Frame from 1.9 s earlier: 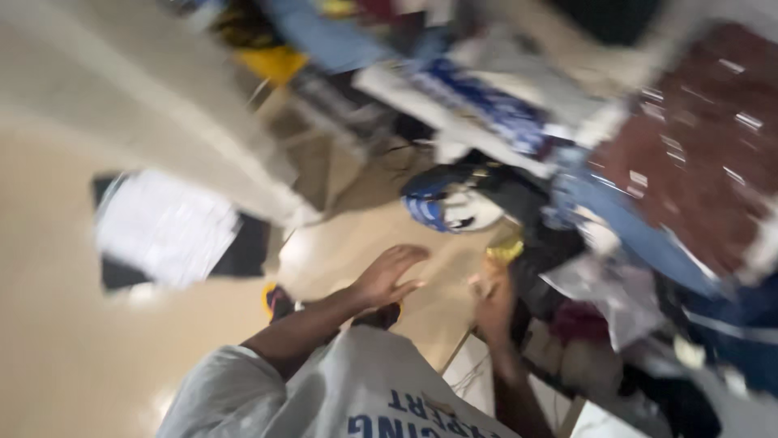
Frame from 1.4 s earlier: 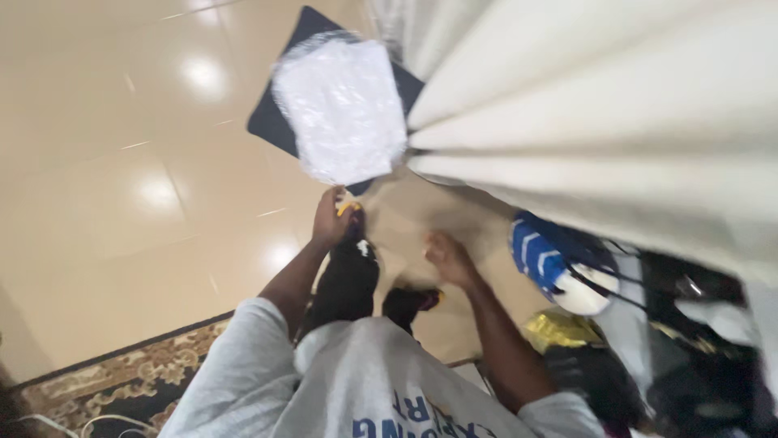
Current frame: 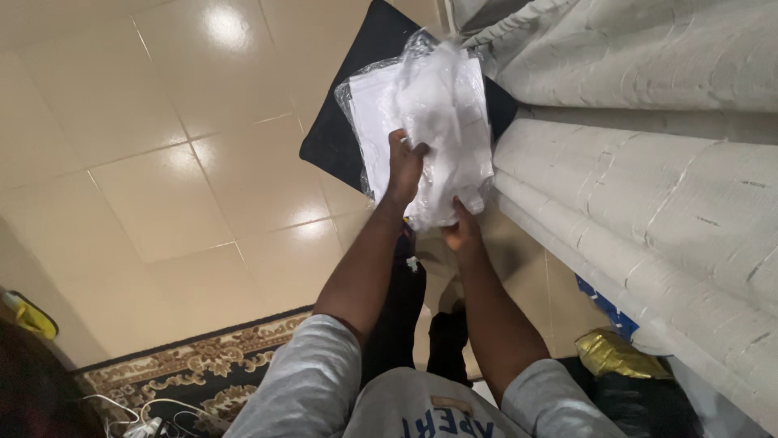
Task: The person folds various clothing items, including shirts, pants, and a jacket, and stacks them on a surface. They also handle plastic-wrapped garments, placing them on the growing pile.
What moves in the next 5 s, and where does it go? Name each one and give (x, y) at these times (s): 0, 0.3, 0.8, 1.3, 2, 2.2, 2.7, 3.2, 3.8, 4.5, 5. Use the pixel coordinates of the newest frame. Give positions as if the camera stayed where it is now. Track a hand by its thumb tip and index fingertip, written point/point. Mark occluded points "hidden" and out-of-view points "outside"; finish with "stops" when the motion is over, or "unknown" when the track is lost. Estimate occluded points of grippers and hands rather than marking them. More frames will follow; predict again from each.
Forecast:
plastic-wrapped white garment, loosely folded: (438, 136) (432, 141) (428, 258) outside outside outside outside outside outside stops
left hand: (427, 145)/(413, 128) (410, 147)/(402, 132) (382, 286)/(386, 252) outside/(556, 418) outside outside outside outside outside outside (450, 372)/(445, 346)
right hand: (454, 195)/(453, 189) (451, 206)/(459, 190) (481, 322)/(477, 300) outside outside outside unknown

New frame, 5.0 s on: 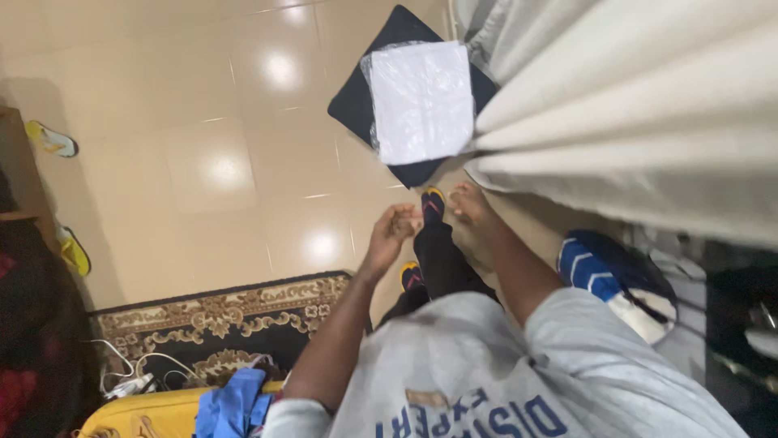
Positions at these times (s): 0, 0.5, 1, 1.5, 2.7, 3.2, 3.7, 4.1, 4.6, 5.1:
plastic-wrapped white garment, flat square: (421, 102) (424, 98) (429, 91) (470, 260) outside outside outside outside outside outside
left hand: (413, 224)/(413, 207) (422, 149)/(421, 133) (374, 130)/(377, 115) (427, 183)/(446, 166) outside outside outside outside outside outside
right hand: (450, 192)/(450, 187) (437, 135)/(436, 147) (435, 120)/(447, 115) (497, 290)/(512, 262) outside unknown

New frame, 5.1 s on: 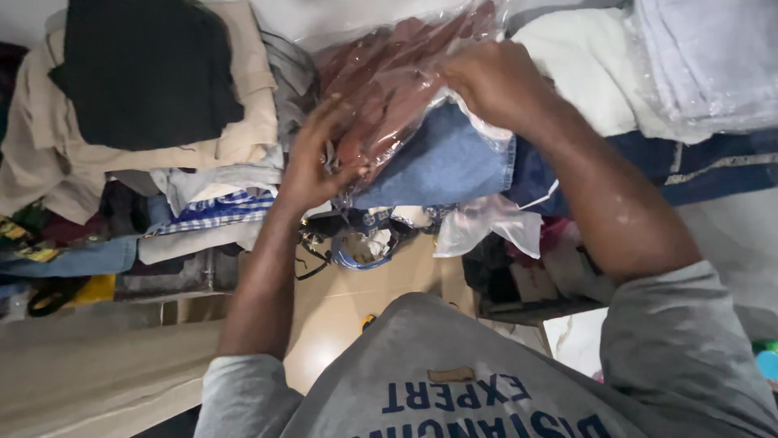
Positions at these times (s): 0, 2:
plastic-wrapped brown garment: (401, 91) (765, 22)
left hand: (365, 174)/(339, 107) (719, 4)/outside
right hand: (446, 77)/(437, 65) outside

